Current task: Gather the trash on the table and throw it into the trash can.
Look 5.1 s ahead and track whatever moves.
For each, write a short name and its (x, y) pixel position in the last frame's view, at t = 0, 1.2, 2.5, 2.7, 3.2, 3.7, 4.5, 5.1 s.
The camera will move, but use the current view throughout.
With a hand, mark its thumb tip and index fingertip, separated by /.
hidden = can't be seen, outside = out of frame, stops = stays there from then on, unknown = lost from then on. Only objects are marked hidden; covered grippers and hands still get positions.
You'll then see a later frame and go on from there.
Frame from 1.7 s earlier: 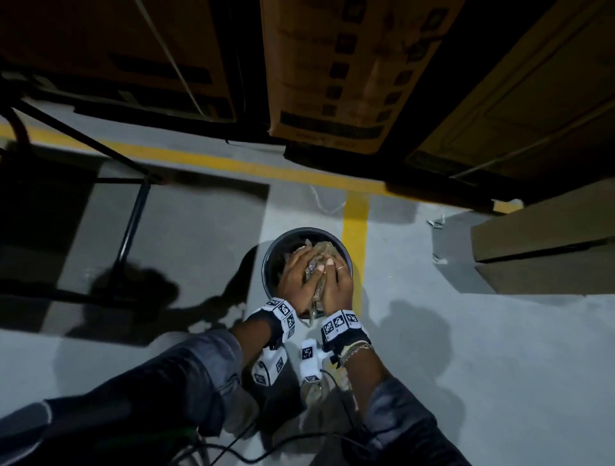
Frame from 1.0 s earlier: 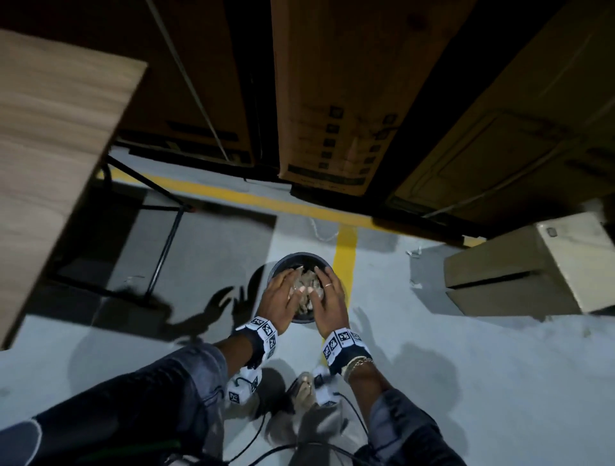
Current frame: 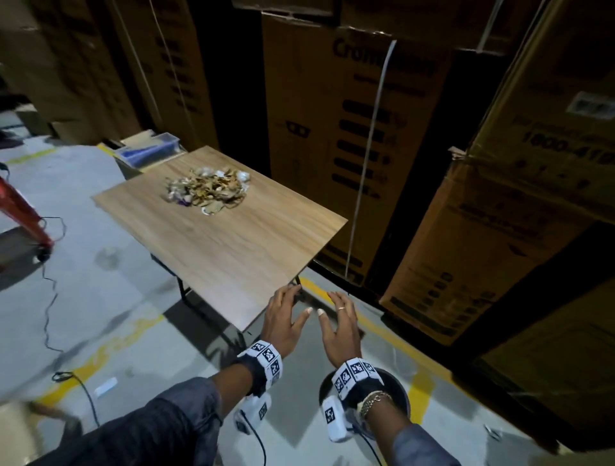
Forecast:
bunch of torn brown cardboard and tape scraps: (217, 192) (217, 192) (217, 192) (217, 192) (224, 204) (213, 208) (203, 213) (211, 220)
left hand: (309, 306)/(300, 287) (164, 242)/(163, 226) (184, 188)/(189, 182) (184, 191)/(186, 182) (184, 192)/(185, 184) (185, 195)/(185, 191) (184, 215)/(183, 203) (189, 213)/(196, 206)
right hand: (321, 311)/(328, 292) (179, 225)/(189, 218) (204, 191)/(211, 187) (211, 186)/(219, 178) (231, 177)/(239, 167) (219, 189)/(230, 185) (209, 200)/(210, 192) (205, 217)/(214, 205)

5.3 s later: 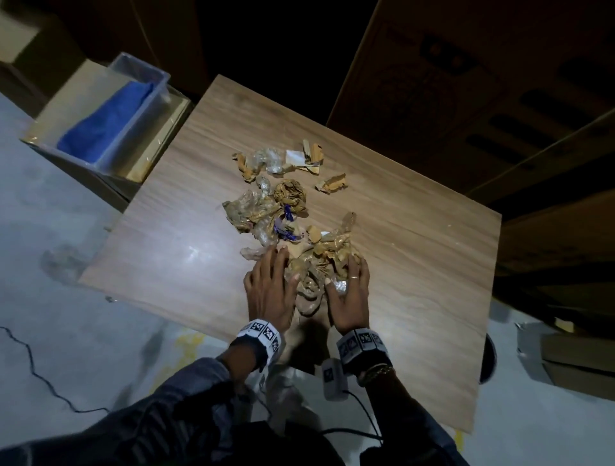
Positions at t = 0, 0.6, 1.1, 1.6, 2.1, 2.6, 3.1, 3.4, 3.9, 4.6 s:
bunch of torn brown cardboard and tape scraps: (322, 266) (317, 266) (319, 262) (332, 263) (388, 283) (505, 349) outside outside outside (614, 390)
left hand: (295, 275)/(285, 251) (312, 277)/(298, 252) (313, 271)/(314, 251) (324, 272)/(328, 249) (381, 287)/(385, 260) (497, 353)/(502, 323) outside outside outside outside
right hand: (330, 279)/(350, 254) (329, 262)/(334, 240) (322, 271)/(322, 252) (333, 271)/(335, 252) (388, 288)/(402, 266) (502, 352)/(521, 332) outside outside outside outside

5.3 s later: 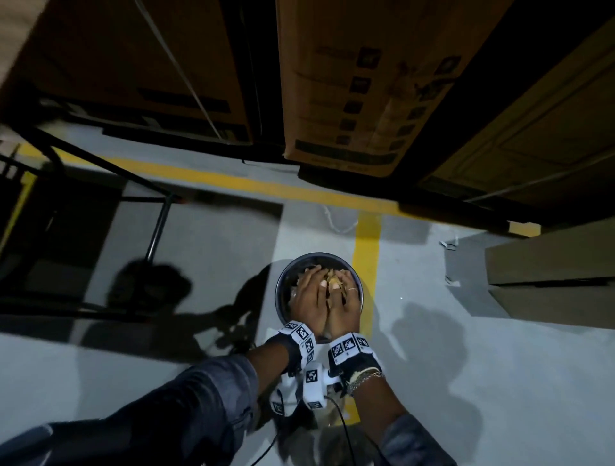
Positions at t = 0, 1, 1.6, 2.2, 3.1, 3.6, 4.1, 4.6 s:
bunch of torn brown cardboard and tape scraps: (331, 283) (315, 408) hidden hidden hidden hidden hidden hidden
left hand: (323, 281)/(327, 272) (279, 357)/(273, 281) unknown
right hand: (335, 285)/(336, 274) (328, 330)/(346, 278) outside unknown

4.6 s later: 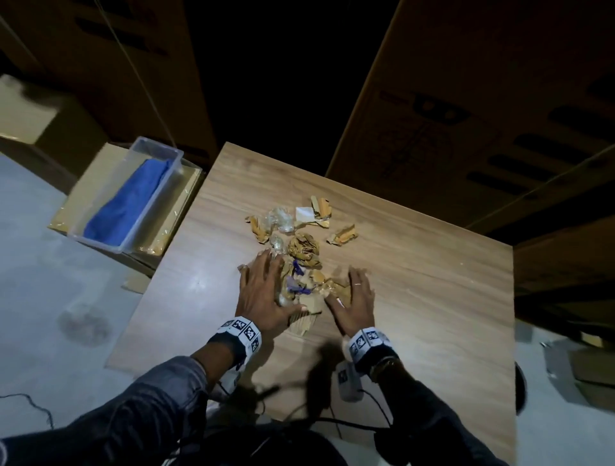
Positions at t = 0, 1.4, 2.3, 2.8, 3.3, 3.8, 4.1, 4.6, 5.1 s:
bunch of brown cardboard pieces: (312, 269) (312, 288) (315, 299) (323, 308) (321, 305) (326, 313) (325, 312) (315, 310) (320, 313)
crumpled brown tape wad: (256, 269) (237, 285) stops
crumpled clear plastic with cardboard scrap: (273, 221) (294, 250) stops
tape clump with purple wrapper: (296, 282) (288, 308) (296, 310) (305, 315) (305, 308) (305, 307) (304, 306) (304, 299) (310, 297)
round white paper piece: hidden (345, 312) (348, 306) (350, 303) (339, 277) (340, 296) (336, 296) (344, 302) (344, 302)
left hand: (307, 306)/(281, 255) (312, 265)/(306, 238) (309, 324)/(277, 294) (315, 352)/(282, 319) (333, 338)/(293, 309) (330, 338)/(293, 308) (322, 334)/(291, 311) (311, 326)/(299, 303) (320, 332)/(311, 308)
right hand: (327, 295)/(351, 268) (326, 268)/(324, 248) (336, 287)/(343, 263) (344, 307)/(354, 281) (341, 301)/(340, 281) (345, 316)/(354, 291) (335, 308)/(341, 280) (320, 319)/(318, 296) (326, 327)/(322, 306)

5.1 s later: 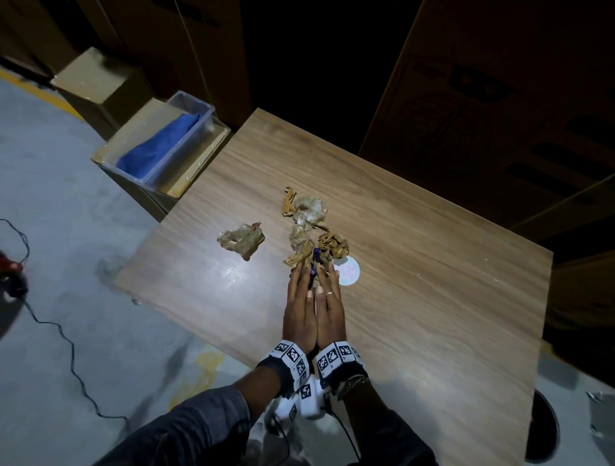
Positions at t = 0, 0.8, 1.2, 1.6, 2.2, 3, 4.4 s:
bunch of brown cardboard pieces: (318, 277) (318, 299) (319, 302) (332, 319) (324, 314) (360, 316) outside
tape clump with purple wrapper: (309, 256) (300, 273) stops
left hand: (311, 289)/(308, 266) (321, 321)/(294, 291) (324, 315)/(293, 287) (314, 322)/(300, 295) (321, 326)/(317, 301) (355, 326)/(353, 298) outside
right hand: (320, 287)/(319, 266) (341, 254)/(341, 232) (343, 268)/(339, 253) (355, 317)/(359, 295) (334, 321)/(329, 296) (366, 322)/(367, 295) outside

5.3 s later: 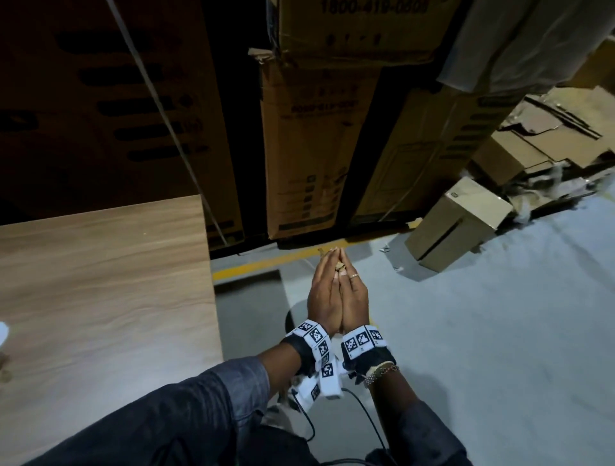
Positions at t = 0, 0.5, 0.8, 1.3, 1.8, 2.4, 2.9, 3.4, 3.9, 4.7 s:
bunch of brown cardboard pieces: (339, 266) (371, 240) (365, 244) (343, 273) (342, 290) (338, 315) (338, 315) hidden hidden hidden
left hand: (334, 272)/(334, 252) (369, 246)/(365, 229) (365, 247)/(358, 235) (343, 272)/(338, 265) (337, 288)/(332, 282) (335, 263)/(321, 249) (287, 302)/(270, 291) (162, 376)/(137, 369) (12, 433)/outside outside
right hand: (339, 272)/(339, 254) (372, 247)/(371, 234) (368, 248)/(361, 239) (345, 273)/(340, 268) (349, 285)/(345, 278) (343, 256)/(335, 243) (301, 268)/(290, 265) (169, 354)/(157, 338) (46, 393)/(33, 377) outside

